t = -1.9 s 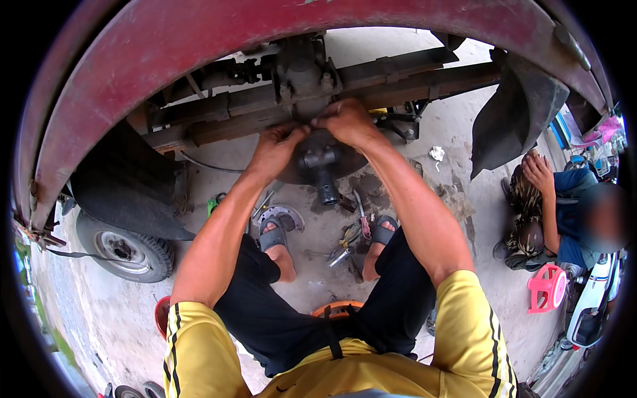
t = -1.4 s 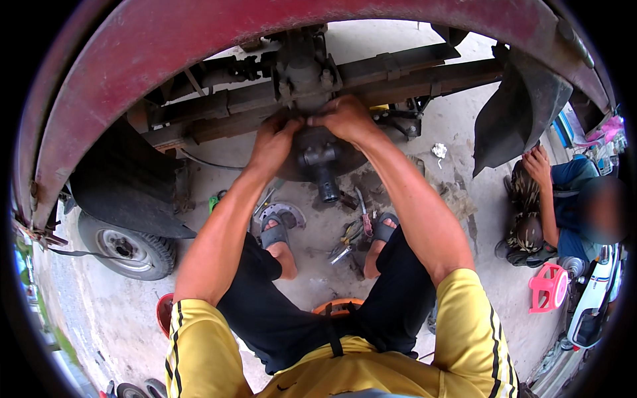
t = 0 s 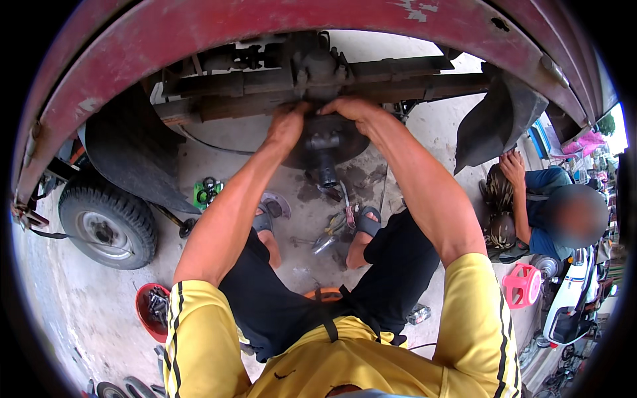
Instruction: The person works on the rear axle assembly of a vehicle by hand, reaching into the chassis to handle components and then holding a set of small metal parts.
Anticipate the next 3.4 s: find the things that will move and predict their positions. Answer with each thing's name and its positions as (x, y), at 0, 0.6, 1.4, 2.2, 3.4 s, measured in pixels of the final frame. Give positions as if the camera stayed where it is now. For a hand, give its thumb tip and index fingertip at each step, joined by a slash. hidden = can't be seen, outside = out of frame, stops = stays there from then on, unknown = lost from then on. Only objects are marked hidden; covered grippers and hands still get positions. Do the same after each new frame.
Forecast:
right hand: (314, 112)/(317, 111) (314, 112)/(320, 110) (313, 113)/(320, 109) (313, 114)/(318, 111) (339, 109)/(338, 108)

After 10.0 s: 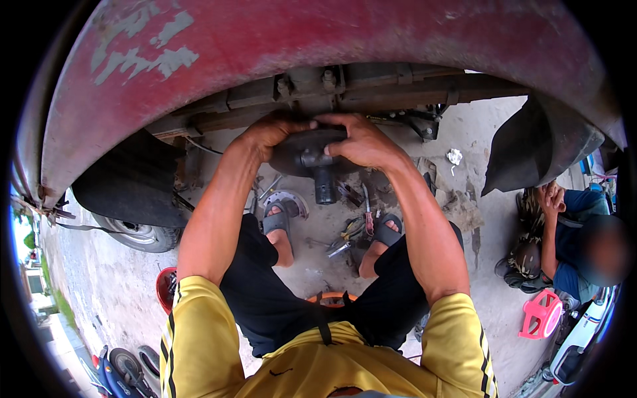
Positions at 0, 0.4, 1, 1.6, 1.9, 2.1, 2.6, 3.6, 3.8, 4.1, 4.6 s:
left hand: (317, 124)/(317, 128) (317, 124)/(316, 128) (316, 125)/(315, 127) (303, 121)/(306, 121) (299, 117)/(302, 118) (292, 117)/(296, 118) (300, 118)/(303, 120) (298, 118)/(296, 111) (304, 118)/(301, 110) (304, 116)/(294, 107) (301, 120)/(301, 116)
right hand: (330, 151)/(321, 121) (329, 152)/(320, 121) (331, 150)/(322, 121) (324, 146)/(333, 106) (402, 209)/(413, 169) (414, 249)/(424, 206) (393, 221)/(402, 185) (335, 154)/(339, 125) (330, 150)/(334, 124) (328, 151)/(326, 129) (326, 147)/(325, 127)

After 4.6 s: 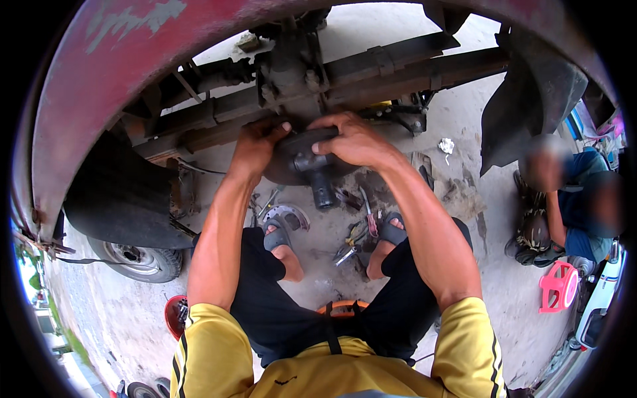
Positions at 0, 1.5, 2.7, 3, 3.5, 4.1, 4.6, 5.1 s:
left hand: (289, 127)/(288, 124) (298, 131)/(301, 128) (301, 130)/(303, 130) stops

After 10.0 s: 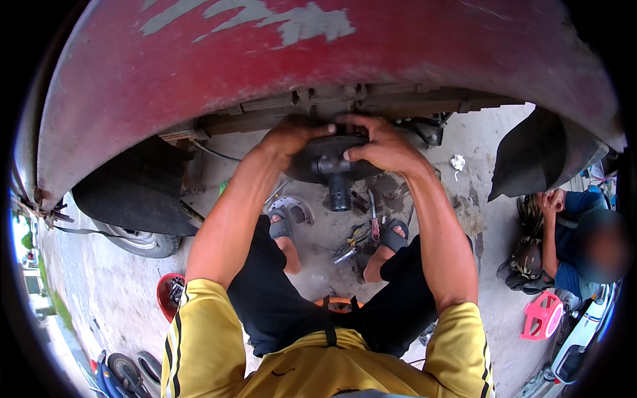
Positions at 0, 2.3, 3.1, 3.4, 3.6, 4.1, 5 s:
left hand: (336, 129)/(330, 130) (330, 129)/(328, 125) (318, 125)/(316, 122) (319, 130)/(316, 126) (317, 130)/(314, 127) (316, 130)/(315, 128) (323, 123)/(322, 121)
right hand: (349, 158)/(337, 126) (347, 159)/(339, 131) (345, 159)/(341, 139) (346, 157)/(342, 139) (345, 159)/(339, 139) (345, 159)/(339, 137) (348, 151)/(350, 126)

